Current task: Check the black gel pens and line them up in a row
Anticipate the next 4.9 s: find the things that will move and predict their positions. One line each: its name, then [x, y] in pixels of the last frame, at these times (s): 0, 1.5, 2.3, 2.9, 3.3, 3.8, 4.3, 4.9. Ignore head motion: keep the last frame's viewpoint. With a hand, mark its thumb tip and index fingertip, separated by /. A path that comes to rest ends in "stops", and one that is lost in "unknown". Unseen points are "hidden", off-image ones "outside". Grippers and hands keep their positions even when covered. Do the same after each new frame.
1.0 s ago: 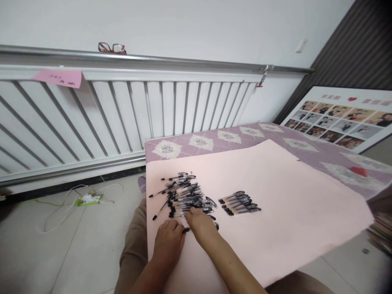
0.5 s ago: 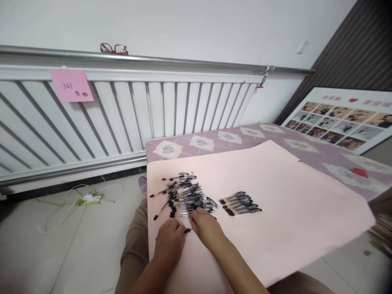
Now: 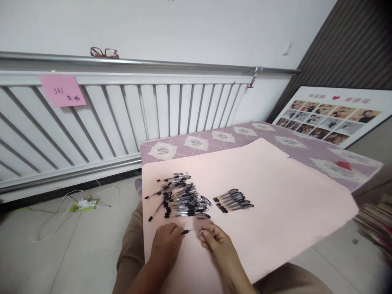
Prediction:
black gel pen: [175, 234] [186, 244] [185, 245] [184, 244] [184, 244] [191, 242] stops
small silver pen tip cone: [201, 230] [206, 245] [203, 246] [205, 245] [207, 244] [209, 243] [211, 242] [211, 241]
left hand: [181, 233]/[184, 231] [194, 244]/[197, 241] [194, 245]/[197, 243] [194, 245]/[197, 242] [194, 245]/[196, 243] [192, 242]/[195, 240] stops
right hand: [202, 230]/[201, 231] [205, 245]/[203, 243] [202, 243]/[203, 251] [202, 243]/[204, 250] [200, 246]/[199, 249] [207, 244]/[209, 250] [209, 242]/[207, 243] [209, 243]/[206, 241]

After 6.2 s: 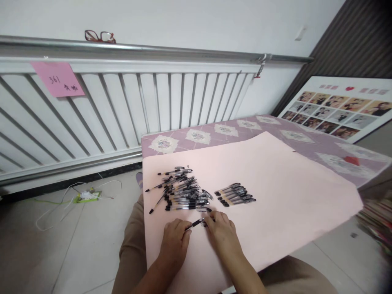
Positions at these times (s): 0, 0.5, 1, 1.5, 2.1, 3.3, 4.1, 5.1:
black gel pen: [186, 229] [189, 230] [191, 231] [192, 232] [194, 234] [220, 228] [244, 206] [243, 205]
clear pen cap with black clip: [208, 220] [221, 227] [223, 230] [218, 233] [209, 234] hidden [254, 204] [254, 204]
small silver pen tip cone: [203, 220] [205, 225] [208, 230] hidden hidden hidden hidden hidden
left hand: [186, 230]/[192, 227] [189, 231]/[195, 227] [190, 232]/[196, 228] [191, 232]/[196, 228] [191, 234]/[198, 231] [195, 241]/[200, 234] [193, 238]/[201, 236] [190, 233]/[198, 229]
right hand: [210, 224]/[202, 216] [218, 224]/[215, 222] [217, 230]/[216, 228] [214, 232]/[212, 231] [206, 235]/[204, 236] [231, 228]/[225, 228] [252, 207]/[246, 204] [207, 215]/[202, 210]

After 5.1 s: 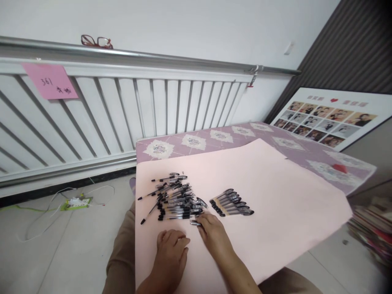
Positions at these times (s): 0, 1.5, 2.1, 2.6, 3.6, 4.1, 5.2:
black gel pen: [175, 217] [175, 226] [181, 245] stops
small silver pen tip cone: hidden hidden [204, 236] [208, 238] [212, 238] [208, 237] [203, 240]
left hand: [182, 246]/[191, 241] [178, 226]/[179, 224] [182, 245]/[187, 247] [184, 247]/[190, 242] [183, 247]/[191, 243] stops
right hand: [201, 225]/[195, 220] [204, 230]/[203, 232] [203, 236]/[206, 239] [209, 237]/[212, 241] [212, 238]/[213, 242] [206, 234]/[207, 235] [204, 240]/[205, 244]

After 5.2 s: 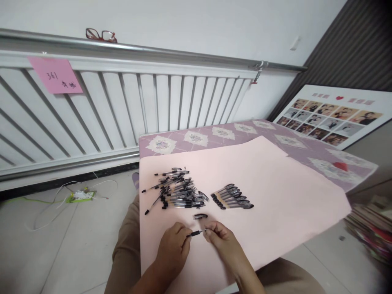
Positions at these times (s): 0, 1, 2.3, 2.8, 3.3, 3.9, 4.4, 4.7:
small silver pen tip cone: [205, 229] [203, 239] [201, 239] [203, 238] [202, 238] [205, 237] [203, 230] [203, 229]
right hand: [206, 229]/[207, 233] [202, 238]/[203, 244] [201, 237]/[204, 246] [202, 239]/[203, 241] [201, 237]/[204, 246] [205, 234]/[211, 248] [208, 217]/[204, 214] [203, 220]/[198, 217]

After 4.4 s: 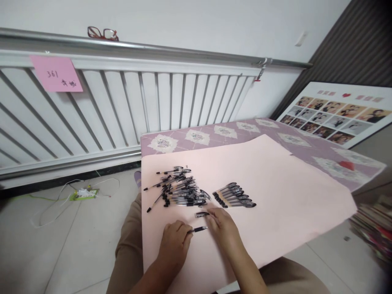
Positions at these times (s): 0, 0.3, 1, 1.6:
clear pen cap with black clip: [203, 214] [202, 217] [221, 227] [210, 230]
right hand: [210, 216]/[206, 212] [205, 218]/[200, 215] [223, 228]/[220, 226] [208, 231]/[206, 229]

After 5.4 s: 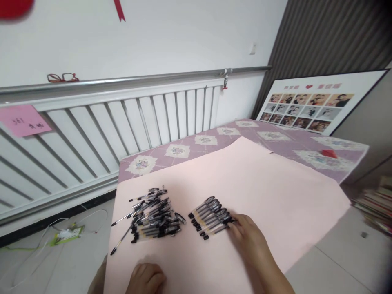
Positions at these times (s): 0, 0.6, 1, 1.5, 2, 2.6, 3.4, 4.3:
left hand: [160, 280]/[164, 277] [156, 277]/[163, 274] [128, 233]/[133, 227] [131, 222]/[136, 219] [130, 221]/[133, 220] [129, 217]/[130, 220] [133, 218]/[133, 221] [133, 220]/[133, 220]
right hand: [231, 222]/[228, 214] [191, 224]/[188, 222] stops

